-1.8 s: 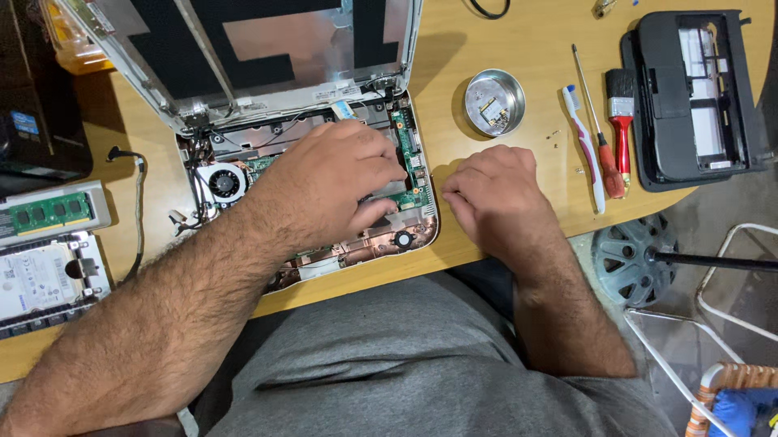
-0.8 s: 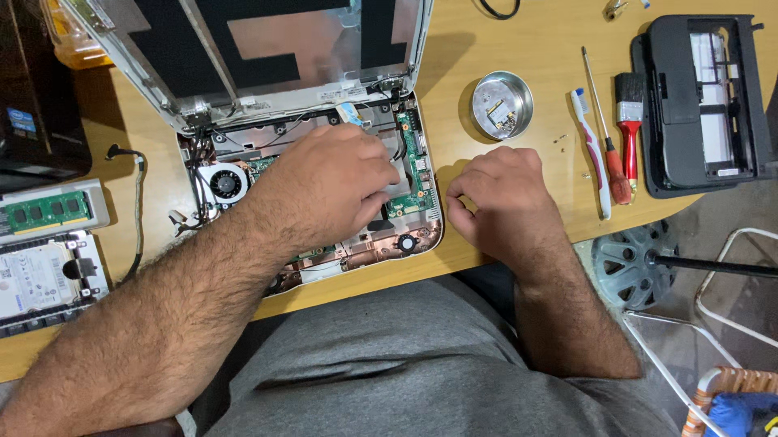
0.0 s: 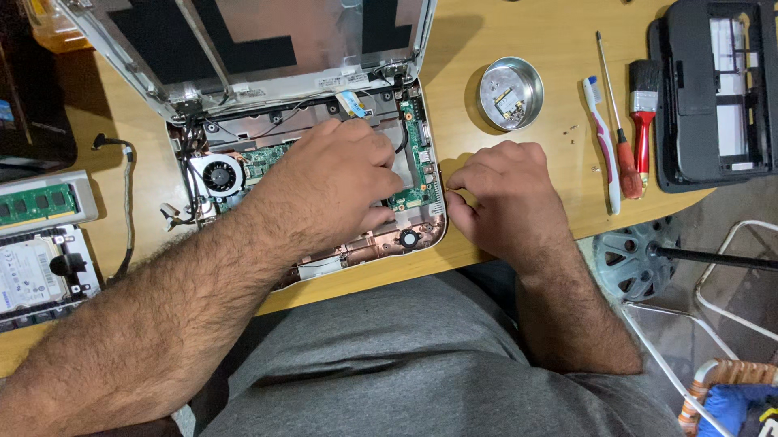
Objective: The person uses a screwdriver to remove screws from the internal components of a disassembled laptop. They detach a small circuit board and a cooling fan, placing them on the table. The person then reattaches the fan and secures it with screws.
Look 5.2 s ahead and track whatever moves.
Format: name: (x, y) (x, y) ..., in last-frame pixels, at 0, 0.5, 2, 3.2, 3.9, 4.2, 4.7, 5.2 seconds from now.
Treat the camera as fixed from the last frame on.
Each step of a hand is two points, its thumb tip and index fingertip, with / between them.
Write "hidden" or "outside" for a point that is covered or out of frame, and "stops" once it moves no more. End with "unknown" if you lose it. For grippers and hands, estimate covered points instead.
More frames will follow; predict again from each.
orange-handled precision screwdriver: hidden hidden (548, 198) (495, 160) (541, 206) (492, 226) (476, 219) (480, 222)
tiny screw: hidden hidden (412, 215) (410, 171) (410, 173) (411, 172) (411, 174) (416, 182)
left hand: (386, 224)/(391, 194) (386, 226)/(394, 194) (415, 216)/(407, 214) (408, 170)/(410, 168) (403, 169)/(405, 169) (404, 167)/(408, 170) (402, 170)/(408, 172) (408, 181)/(410, 178)
right hand: (458, 189)/(454, 192) (456, 189)/(454, 198) (412, 208)/(415, 210) (512, 180)/(510, 168) (522, 205)/(643, 194) (509, 241)/(572, 258) (487, 233)/(537, 252) (477, 236)/(528, 253)

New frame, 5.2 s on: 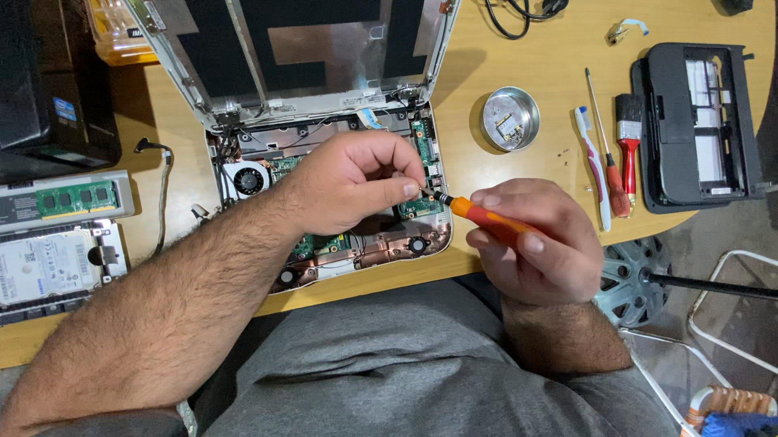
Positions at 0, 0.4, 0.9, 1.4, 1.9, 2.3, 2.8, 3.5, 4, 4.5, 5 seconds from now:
orange-handled precision screwdriver: (483, 217) (477, 219) (465, 217) (439, 212) (434, 213) (433, 213) (425, 215) stops
left hand: (416, 188)/(418, 186) (415, 186)/(417, 181) (393, 203)/(405, 193) (388, 204)/(392, 197) (391, 205)/(391, 199) (388, 206)/(390, 199) (390, 203)/(389, 200) (394, 197)/(388, 201) (401, 198)/(395, 198) (392, 197)/(389, 201) (391, 199)/(388, 201)
right hand: (479, 234)/(524, 242) (493, 237)/(525, 249) (474, 225)/(516, 210) (443, 214)/(467, 195) (435, 217)/(457, 201) (433, 214)/(455, 203) (424, 222)/(439, 215) (421, 231)/(431, 215) (427, 227)/(430, 207) (424, 231)/(432, 219) (420, 231)/(436, 214)

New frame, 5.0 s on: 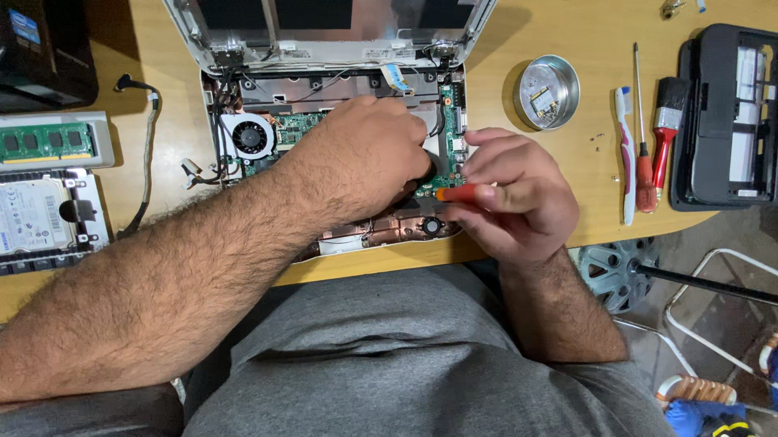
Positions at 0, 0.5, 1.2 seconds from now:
right hand: (447, 212)/(471, 196) (451, 208)/(470, 193) (449, 188)/(477, 185)

